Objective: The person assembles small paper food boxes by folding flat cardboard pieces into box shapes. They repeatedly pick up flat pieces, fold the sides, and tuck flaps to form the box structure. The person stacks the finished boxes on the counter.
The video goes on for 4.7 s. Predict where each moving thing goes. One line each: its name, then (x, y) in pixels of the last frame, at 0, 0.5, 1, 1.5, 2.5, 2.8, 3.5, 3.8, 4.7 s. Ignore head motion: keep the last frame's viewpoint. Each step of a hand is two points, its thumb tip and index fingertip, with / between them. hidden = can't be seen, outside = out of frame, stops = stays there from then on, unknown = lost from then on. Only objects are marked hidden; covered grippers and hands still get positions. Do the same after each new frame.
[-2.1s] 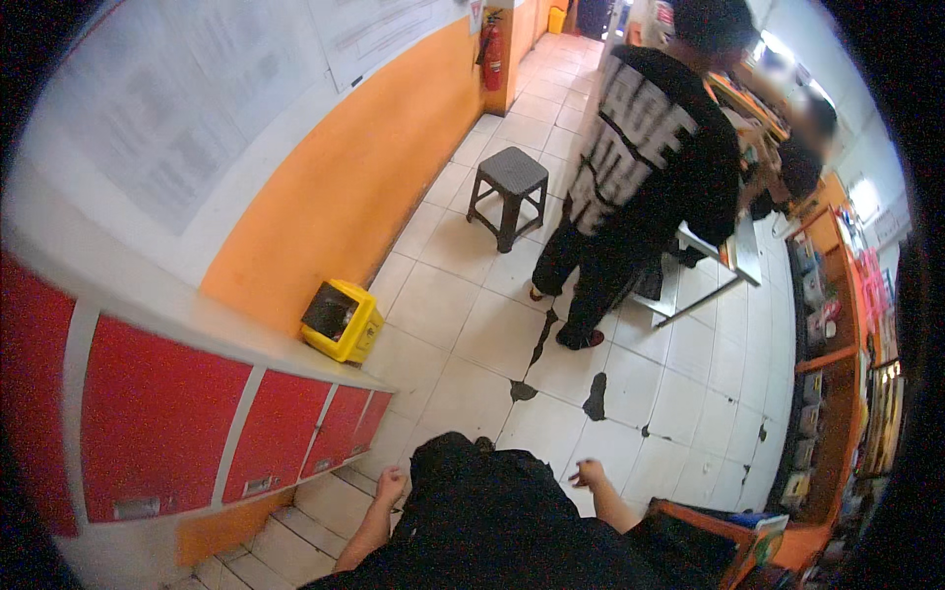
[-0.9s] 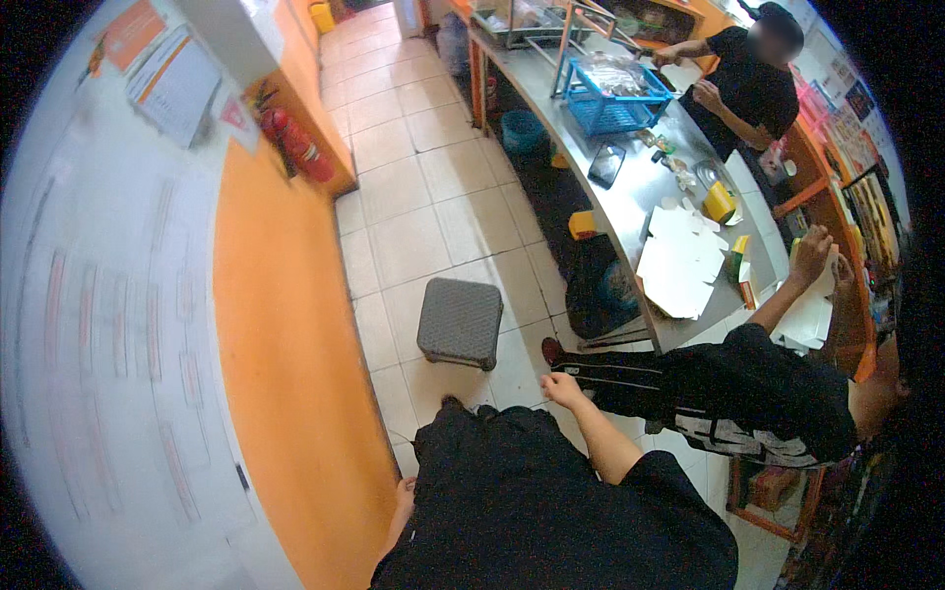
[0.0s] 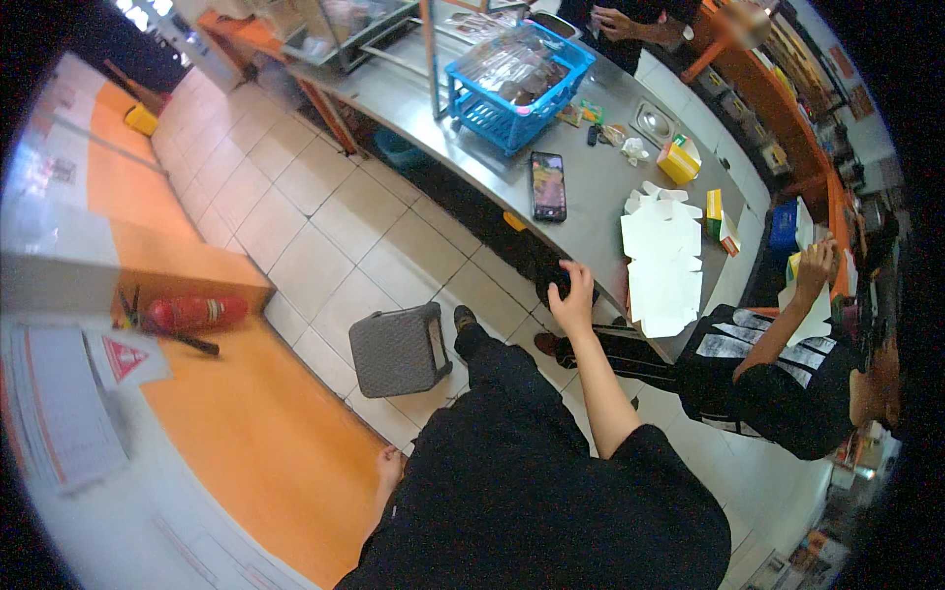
black smartphone: (548, 186) (548, 186) (548, 186) (555, 184) (555, 187) (583, 204) (548, 188) (546, 189) (533, 199)
dark grey smartphone: hidden hidden hidden hidden (539, 189) (539, 189) (539, 189) (539, 188) (523, 201)
left hand: (400, 449)/(395, 445) (362, 358)/(356, 352) (377, 402)/(371, 395) (375, 397)/(369, 394) (343, 384)/(340, 381) (347, 389)/(340, 384) (352, 390)/(346, 386) (356, 395)/(350, 389) (353, 367)/(349, 362)
right hand: (554, 287)/(564, 264) (554, 231)/(561, 200) (545, 207)/(554, 197) (540, 206)/(581, 197) (538, 203)/(571, 204) (563, 215)/(595, 223) (532, 206)/(568, 205) (531, 208)/(568, 204) (515, 205)/(555, 197)

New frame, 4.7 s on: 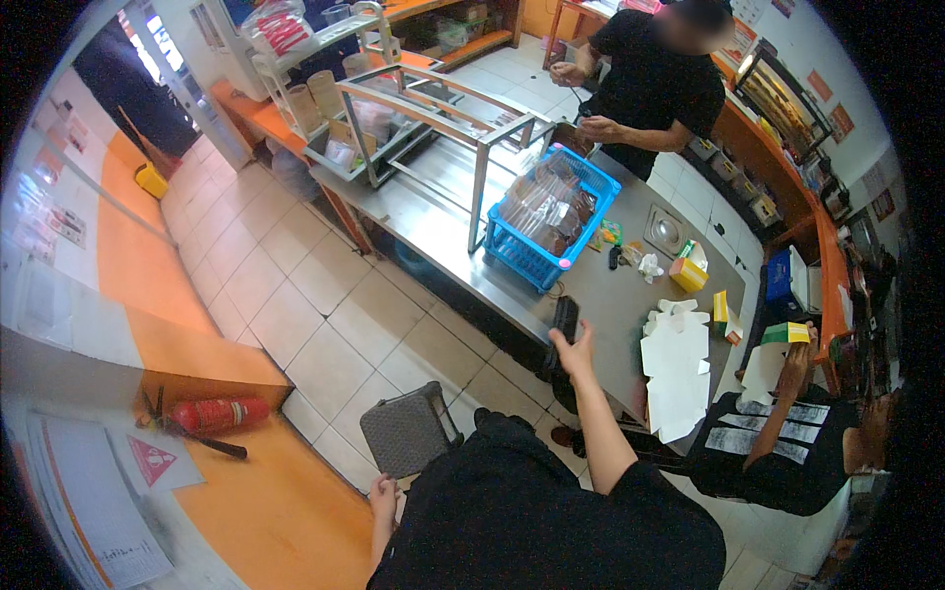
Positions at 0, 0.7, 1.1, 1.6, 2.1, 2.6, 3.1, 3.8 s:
black smartphone: (565, 326) (379, 455) (387, 479) (394, 500) (390, 503) (385, 506) (381, 508) (568, 545)
dark grey smartphone: (558, 332) (373, 458) (383, 483) (392, 505) (387, 508) (382, 510) (377, 512) (577, 551)
left hand: (393, 480)/(387, 474) (362, 430)/(365, 420) (404, 523)/(390, 518) (409, 502)/(396, 499) (410, 497)/(394, 502) (409, 528)/(399, 522) (395, 502)/(389, 500) (586, 538)/(574, 528)
right hand: (548, 332)/(582, 319) (418, 426)/(416, 407) (510, 434)/(519, 437) (512, 416)/(515, 409) (509, 415)/(517, 420) (532, 470)/(536, 460) (545, 517)/(548, 512) (573, 553)/(573, 539)

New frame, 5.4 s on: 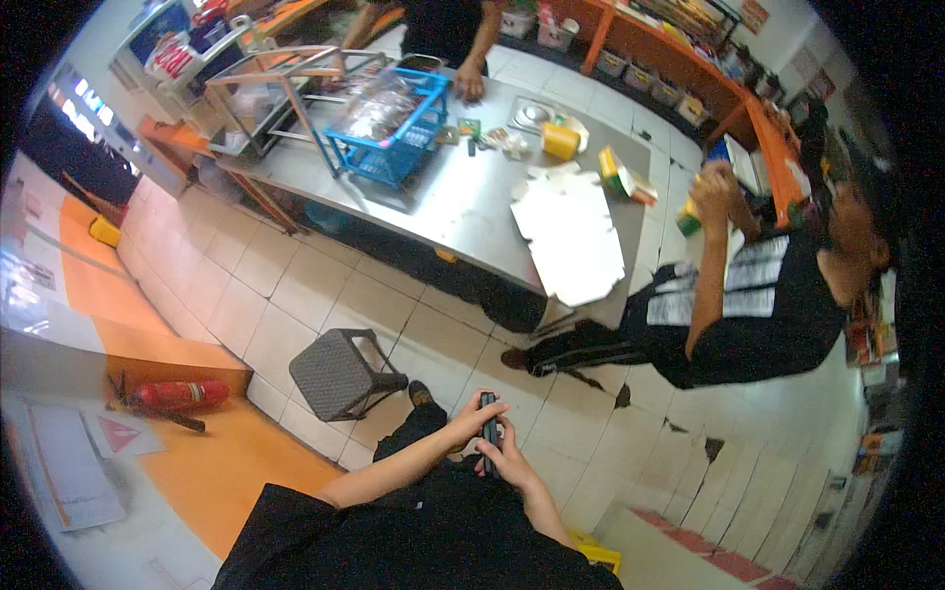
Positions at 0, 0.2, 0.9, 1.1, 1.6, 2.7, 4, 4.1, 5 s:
black smartphone: (490, 431) (450, 379) (395, 283) (393, 242) (383, 248) (422, 225) hidden hidden hidden
dark grey smartphone: (486, 434) (438, 378) (380, 272) (380, 228) (368, 230) (407, 208) (419, 183) stops
left hand: (505, 406)/(497, 396) (460, 351)/(455, 344) (395, 250)/(393, 252) (389, 220)/(389, 223) (381, 224)/(391, 236) (296, 298)/(292, 294) (296, 340)/(294, 334) (296, 334)/(293, 329) (305, 335)/(302, 332)
right hand: (479, 443)/(499, 415) (439, 394)/(461, 365) (385, 294)/(406, 273) (386, 260)/(399, 237) (380, 254)/(391, 243) (402, 226)/(441, 215) (430, 203)/(462, 190) (451, 210)/(481, 197) (544, 247)/(554, 245)

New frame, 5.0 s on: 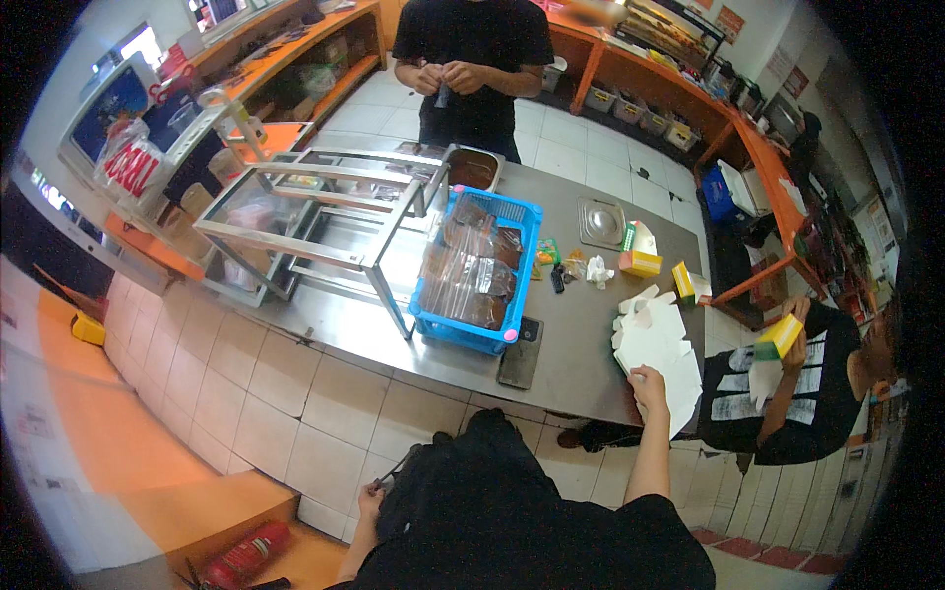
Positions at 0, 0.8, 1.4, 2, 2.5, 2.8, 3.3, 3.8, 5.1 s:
printed cardboard food box blank: (657, 355) (654, 354) (649, 292) (463, 341) (443, 357) (438, 359) (459, 434) (541, 373) (411, 377)
left hand: (383, 488)/(375, 483) (381, 463)/(376, 456) (423, 423)/(416, 403) (413, 385)/(416, 368) (379, 393)/(384, 368) (374, 396)/(380, 372) (393, 414)/(407, 404) (437, 413)/(426, 384) (367, 412)/(363, 400)
right hand: (630, 378)/(635, 371) (664, 363)/(666, 363) (656, 337)/(658, 329) (503, 401)/(496, 382) (563, 350)/(569, 317) (561, 357)/(566, 328) (495, 435)/(490, 416) (577, 385)/(579, 373) (539, 415)/(561, 355)

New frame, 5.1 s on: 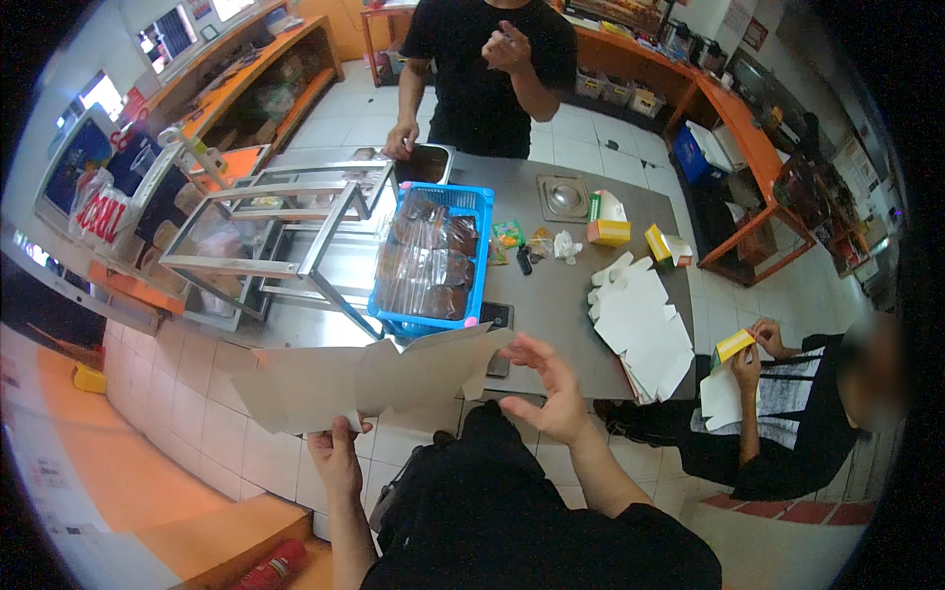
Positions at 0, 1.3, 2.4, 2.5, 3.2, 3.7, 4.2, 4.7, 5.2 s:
printed cardboard food box blank: (369, 378) (367, 416) (335, 472) (327, 470) (329, 397) (345, 366) (383, 369) (393, 418) (342, 399)
left hand: (337, 417)/(334, 406) (391, 419)/(389, 417) (390, 429)/(388, 423) (387, 424)/(385, 414) (357, 390)/(357, 374) (372, 394)/(366, 376) (345, 390)/(307, 374) (376, 415)/(365, 401) (387, 421)/(379, 415)
right hand: (504, 401)/(519, 336) (438, 427)/(423, 410) (406, 437)/(394, 423) (407, 426)/(397, 412) (409, 362)/(398, 368) (389, 393)/(392, 344) (430, 364)/(428, 343) (462, 478)/(425, 394) (429, 405)/(421, 392)

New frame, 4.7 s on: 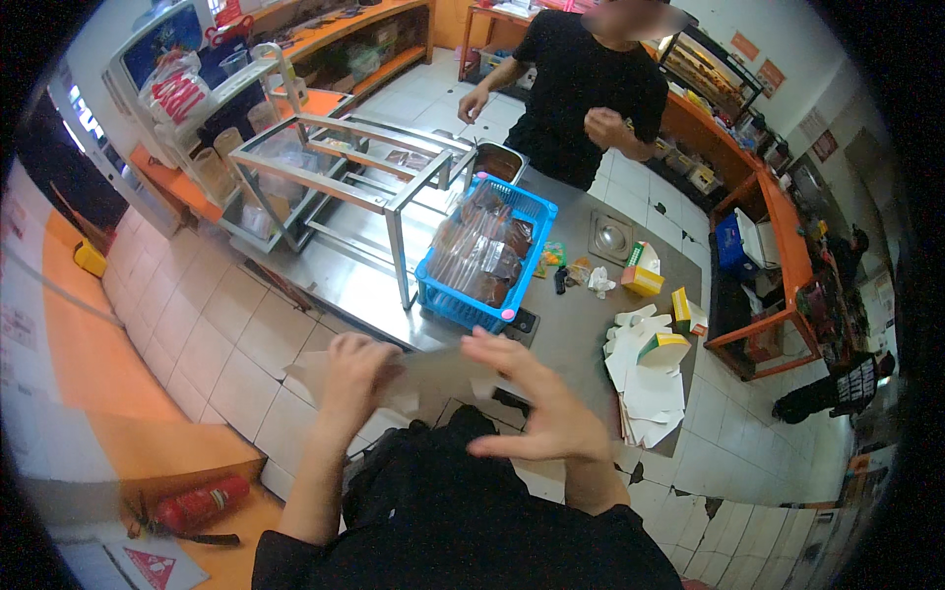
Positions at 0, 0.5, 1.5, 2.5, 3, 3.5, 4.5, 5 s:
printed cardboard food box blank: (411, 378) (372, 342) (351, 400) (349, 408) (351, 405) (353, 409) (425, 407) (388, 422)
left hand: (395, 369)/(390, 353) (404, 378)/(402, 369) (408, 387)/(396, 365) (400, 401)/(386, 374) (405, 408)/(389, 378) (405, 410)/(389, 377) (422, 407)/(413, 369) (412, 398)/(400, 372)
right hand: (479, 443)/(471, 353) (455, 372)/(451, 359) (424, 384)/(425, 365) (417, 387)/(419, 370) (420, 383)/(426, 372) (424, 384)/(422, 373) (430, 380)/(420, 360) (434, 378)/(427, 358)

